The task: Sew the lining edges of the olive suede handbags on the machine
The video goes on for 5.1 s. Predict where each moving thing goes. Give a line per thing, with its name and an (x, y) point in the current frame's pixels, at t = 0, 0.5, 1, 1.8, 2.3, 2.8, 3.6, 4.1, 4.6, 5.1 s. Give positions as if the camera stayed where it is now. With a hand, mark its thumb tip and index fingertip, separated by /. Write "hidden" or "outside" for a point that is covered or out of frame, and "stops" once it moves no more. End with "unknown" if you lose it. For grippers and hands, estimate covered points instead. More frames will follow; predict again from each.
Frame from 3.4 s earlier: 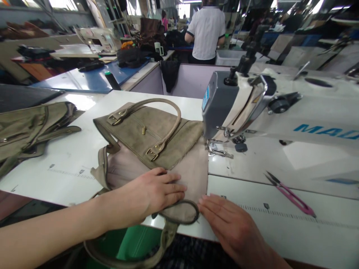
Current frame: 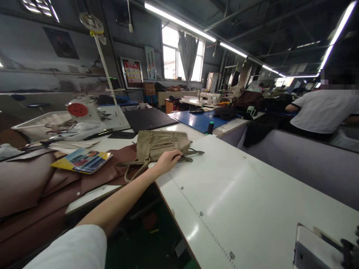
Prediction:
olive suede handbag: (162, 145) (163, 187) (184, 171) (236, 190) (208, 210) (211, 218) (210, 219) (213, 217) stops
left hand: (178, 157)/(180, 156) outside (154, 128)/(157, 114) (192, 183)/(197, 186) (228, 160)/(254, 155) (247, 215)/(258, 205) (249, 218)/(276, 239) (270, 238)/(283, 221) (274, 243)/(267, 222) (277, 238)/(270, 227)

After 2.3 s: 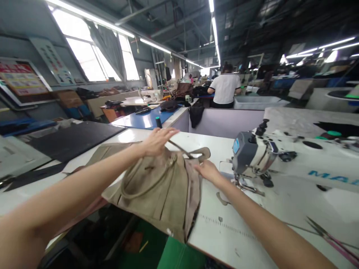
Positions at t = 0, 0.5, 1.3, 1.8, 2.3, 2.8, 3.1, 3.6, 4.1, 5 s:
olive suede handbag: (160, 188) (167, 193) (165, 194) (165, 191) (166, 193) (166, 192) (164, 192) (184, 177) (191, 197) (195, 189)
left hand: (163, 144)/(178, 132) (190, 174)/(195, 164) (191, 176)/(207, 178) (205, 180)/(209, 166) (209, 181)/(205, 171) (209, 178)/(206, 173) (207, 175)/(205, 172) (226, 168)/(225, 165) (234, 179)/(232, 174) (231, 174)/(231, 166)
right hand: (192, 163)/(196, 165) (210, 181)/(210, 182) (209, 182)/(212, 183) (213, 224)/(203, 218) (210, 222)/(201, 228) (209, 237)/(199, 234) (204, 234)/(198, 242) (230, 217)/(226, 228) (248, 239)/(237, 247) (247, 231)/(242, 243)

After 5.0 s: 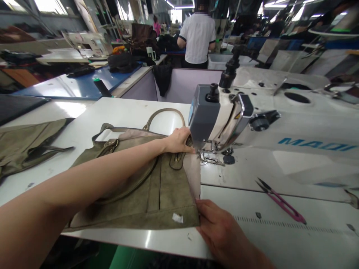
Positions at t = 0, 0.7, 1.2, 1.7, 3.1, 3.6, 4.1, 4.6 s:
olive suede handbag: (140, 181) (125, 195) (128, 209) (135, 204) (144, 185) (144, 166) (152, 149) (134, 170)
right hand: (199, 223)/(193, 236) (198, 235)/(180, 225) (190, 265)/(172, 251) outside/(170, 253) (200, 238)/(186, 228) (199, 207)/(188, 202) (199, 178)/(192, 177) (200, 179)/(190, 170)

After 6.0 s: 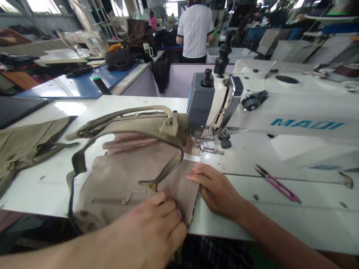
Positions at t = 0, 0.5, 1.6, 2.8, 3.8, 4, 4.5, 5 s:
olive suede handbag: (135, 172) (141, 172) (146, 162) (148, 157) (151, 142) (152, 138) (154, 125) (142, 136)
left hand: (181, 260)/(181, 222) (166, 254)/(203, 225) (198, 188)/(195, 167) (180, 186)/(189, 186) (185, 173)/(196, 171) (186, 164)/(195, 162) (186, 147)/(195, 145) (113, 178)/(125, 172)
right hand: (205, 186)/(188, 179) (197, 220)/(190, 225) (202, 191)/(196, 190) (200, 189)/(193, 189) (204, 176)/(194, 170) (202, 169)/(193, 162) (203, 170)/(197, 158) (182, 181)/(178, 159)

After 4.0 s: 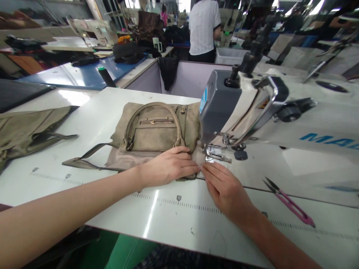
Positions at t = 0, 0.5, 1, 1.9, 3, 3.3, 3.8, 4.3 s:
olive suede handbag: (156, 137) (159, 124) (144, 134) (107, 185) (74, 177) (84, 185) (81, 189) (70, 198)
left hand: (190, 171)/(200, 169) (191, 150)/(200, 149) (109, 178)/(123, 173) (124, 174)/(144, 155) (140, 113)/(144, 109) (152, 135)/(167, 131) (166, 152)/(166, 141) (147, 138)/(158, 126)
right hand: (208, 178)/(198, 168) (208, 178)/(202, 164) (185, 189)/(183, 164) unknown

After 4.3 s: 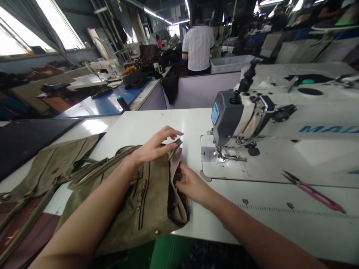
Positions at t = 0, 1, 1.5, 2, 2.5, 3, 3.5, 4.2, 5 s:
olive suede handbag: (129, 200) (133, 211) (135, 222) (135, 230) (133, 226) (137, 224) (137, 222) (139, 224) (139, 206)
left hand: (175, 148)/(180, 137) (165, 159)/(170, 150) (187, 187)/(196, 189) (181, 201)/(189, 206) (187, 167)/(192, 162) (197, 173)/(193, 166) stops
right hand: (174, 184)/(168, 167) (173, 141)/(176, 129) (186, 138)/(178, 148) (117, 172)/(112, 195) (194, 170)/(181, 167) (207, 227)/(189, 225) (198, 226)/(189, 222) (207, 244)/(195, 236) unknown

